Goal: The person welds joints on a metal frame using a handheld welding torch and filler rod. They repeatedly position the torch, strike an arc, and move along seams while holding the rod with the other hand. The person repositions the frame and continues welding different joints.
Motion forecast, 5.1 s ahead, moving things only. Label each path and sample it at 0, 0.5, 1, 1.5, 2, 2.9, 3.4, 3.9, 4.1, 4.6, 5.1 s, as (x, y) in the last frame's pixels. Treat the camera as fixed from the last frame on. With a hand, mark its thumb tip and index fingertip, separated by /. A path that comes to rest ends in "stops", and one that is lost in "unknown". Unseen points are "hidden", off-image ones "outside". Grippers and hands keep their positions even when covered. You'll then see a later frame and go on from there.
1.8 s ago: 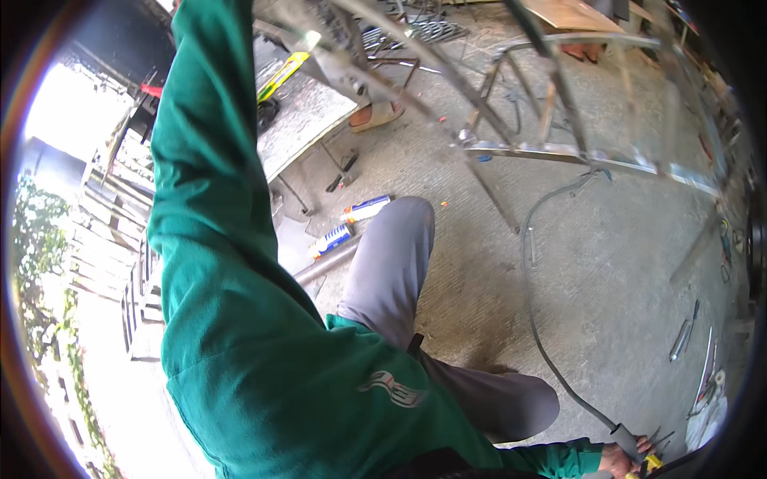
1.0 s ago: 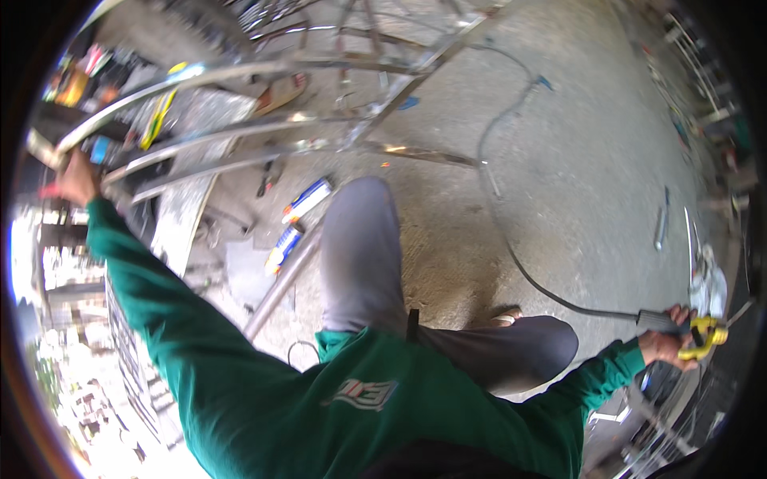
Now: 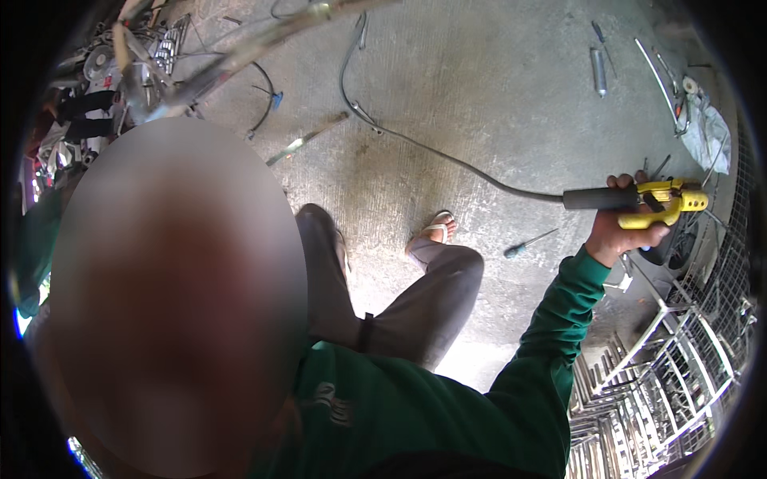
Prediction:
yellow welding electrode holder with cable: (647, 200) outside hidden hidden hidden hidden hidden hidden hidden outside (355, 112)
thin metal filler rod: hidden hidden hidden hidden hidden (209, 23) (187, 31) hidden hidden (662, 403) outside
right hand: (657, 226)/(655, 180) outside unknown

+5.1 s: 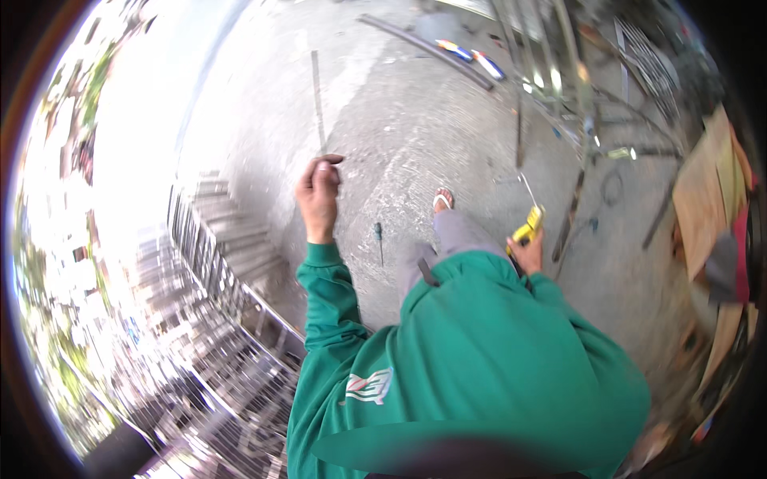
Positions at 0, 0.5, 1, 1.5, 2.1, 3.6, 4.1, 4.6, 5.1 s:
yellow welding electrode holder with cable: (526, 231) (489, 147) (505, 114) (503, 102) (507, 98) stops
thin metal filler rod: (320, 126) (453, 13) (480, 73) (478, 73) (484, 76) stops
left hand: (323, 160)/(339, 157) (449, 21)/(454, 23) (473, 74)/(478, 75) stops
right hand: (510, 241)/(538, 225) (471, 151)/(507, 151) (485, 113)/(521, 118) (481, 99)/(519, 108) (484, 96)/(519, 102) (483, 91)/(516, 96) stops

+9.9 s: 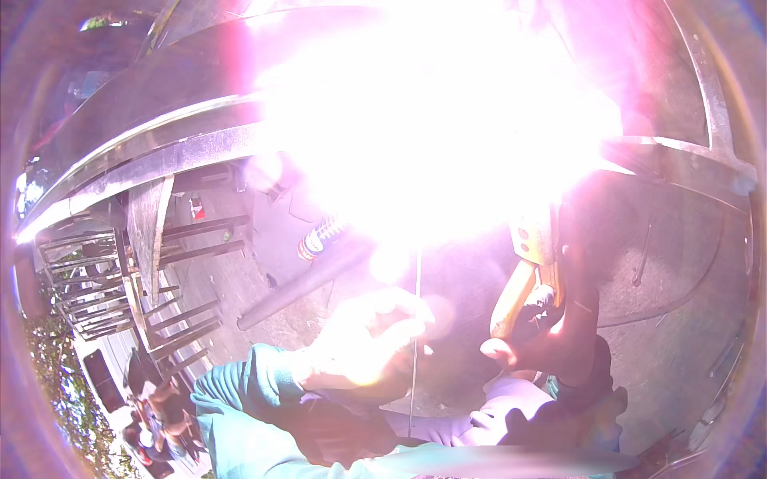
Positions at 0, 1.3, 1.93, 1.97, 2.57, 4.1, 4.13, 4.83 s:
yellow welding electrode holder with cable: (531, 251) (531, 252) (549, 255) (552, 256) (544, 257) (532, 243) (531, 243) (536, 246)
left hand: (419, 329)/(427, 318) (414, 334)/(423, 321) (424, 336)/(423, 324) (426, 337)/(423, 324) (430, 326)/(430, 316) (429, 329)/(435, 319) (429, 329)/(436, 319) (432, 312)/(433, 309)
right hand: (484, 352)/(565, 200) (481, 357)/(559, 209) (496, 371)/(582, 211) (499, 374)/(583, 210) (494, 372)/(575, 208) (485, 354)/(565, 195) (486, 350)/(565, 196) (491, 371)/(569, 199)

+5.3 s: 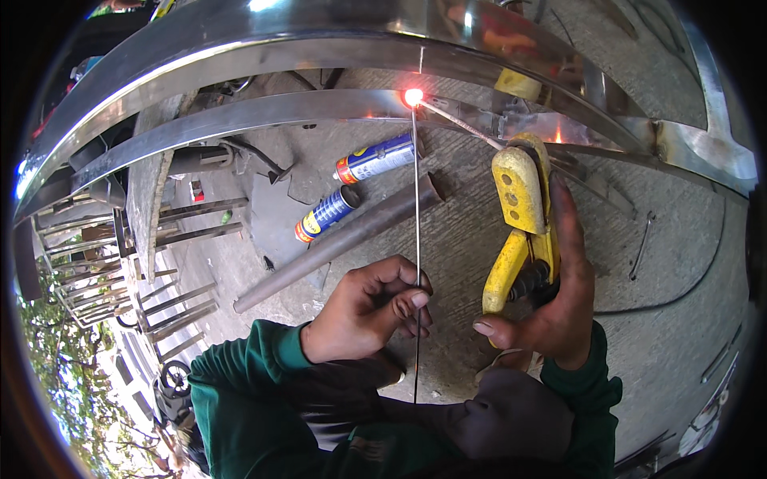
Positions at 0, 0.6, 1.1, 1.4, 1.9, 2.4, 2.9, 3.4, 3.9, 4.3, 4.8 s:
yellow welding electrode holder with cable: (523, 224) (537, 229) (563, 249) (569, 263) (578, 287) (589, 274) (538, 238) (521, 228) (517, 227) (518, 225) (523, 221)
thin metal filler rod: (418, 251) (414, 243) (465, 330) (429, 261) (432, 375) (400, 285) (415, 275) stops
left hand: (419, 298)/(419, 294) (440, 280)/(428, 282) (450, 275)/(450, 274) (443, 253)/(433, 252) (454, 322)/(440, 307) (407, 293)/(403, 295) (419, 294)/(415, 297) (418, 298)/(415, 302) (417, 299)/(414, 300) (417, 296)/(418, 295) (415, 301)/(412, 304)
right hand: (479, 321)/(554, 174) (490, 362)/(570, 184) (537, 297)/(599, 194) (514, 286)/(578, 182) (548, 343)/(622, 222) (530, 364)/(626, 221) (497, 326)/(574, 185) (483, 314)/(558, 175) (481, 312)/(551, 175) (479, 310)/(548, 170) (482, 314)/(556, 169)

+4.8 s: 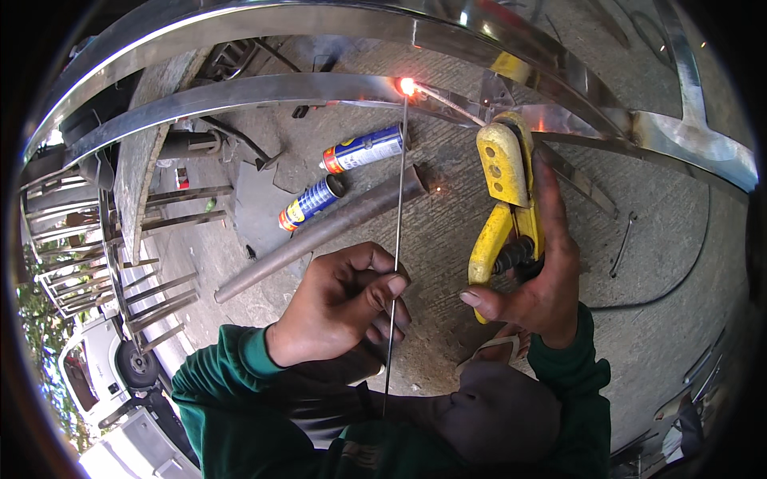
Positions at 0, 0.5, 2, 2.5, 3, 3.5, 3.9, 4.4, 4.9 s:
yellow welding electrode holder with cable: (507, 202) (502, 201) (492, 195) (505, 194) (491, 191) (496, 189) (489, 186) (484, 176) (491, 193)
thin metal filler rod: (398, 251) (397, 249) (395, 244) (400, 257) (386, 248) (387, 241) (380, 235) (377, 229) (382, 237)
left hand: (400, 280)/(396, 285) (400, 280)/(396, 285) (398, 276)/(402, 279) (397, 290)/(395, 289) (388, 284)/(384, 284) (387, 276)/(382, 274) (383, 270)/(382, 270) (376, 269)/(375, 266) (382, 278)/(386, 275)
right hand: (466, 293)/(539, 155) (462, 291)/(531, 156) (460, 285)/(519, 155) (464, 285)/(535, 147) (456, 277)/(523, 143) (459, 279)/(527, 143) (451, 271)/(512, 142) (449, 270)/(516, 129) (450, 283)/(501, 181)

